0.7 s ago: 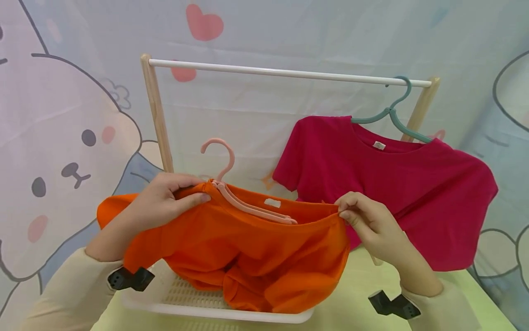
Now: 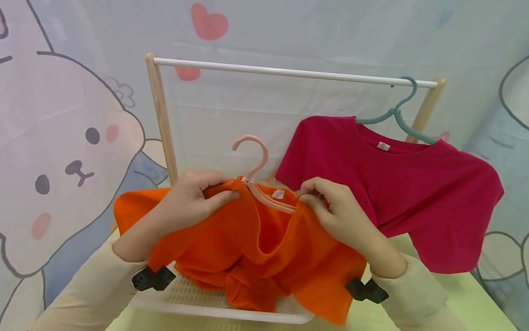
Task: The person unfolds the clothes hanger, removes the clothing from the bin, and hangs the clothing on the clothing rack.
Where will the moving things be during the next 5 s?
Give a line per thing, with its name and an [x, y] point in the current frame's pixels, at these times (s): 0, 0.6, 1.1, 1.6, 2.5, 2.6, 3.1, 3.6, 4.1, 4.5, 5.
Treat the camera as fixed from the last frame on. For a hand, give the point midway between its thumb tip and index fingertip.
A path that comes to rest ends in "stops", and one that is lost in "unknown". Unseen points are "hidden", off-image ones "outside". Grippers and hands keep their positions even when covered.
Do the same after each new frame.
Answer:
orange T-shirt: [248, 250] [249, 251] [252, 253] [257, 250] [259, 245] [260, 245] [262, 245] [265, 250] [264, 253] [262, 244] [262, 242]
pink clothes hanger: [248, 182] [251, 178] [260, 177] [276, 169] [295, 166] [298, 166] [300, 171] [288, 173] [285, 175] [278, 164] [273, 165]
left hand: [239, 192] [243, 188] [233, 193] [216, 189] [184, 190] [178, 187] [171, 184] [217, 195] [227, 200] [219, 190] [216, 189]
right hand: [297, 197] [284, 200] [292, 203] [307, 197] [323, 193] [325, 193] [326, 197] [317, 198] [316, 199] [326, 197] [329, 199]

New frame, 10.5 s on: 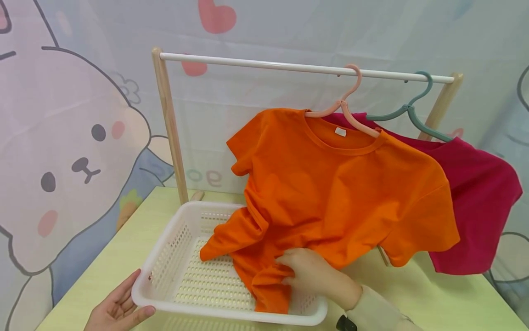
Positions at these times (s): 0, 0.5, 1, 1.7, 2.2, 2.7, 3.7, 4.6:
orange T-shirt: [319, 199] [320, 197] [330, 187] [335, 187] [335, 188] [335, 181] [338, 186] hidden
right hand: [276, 266] [288, 226] [324, 160] [334, 163] [319, 198] [305, 194] [290, 214] unknown

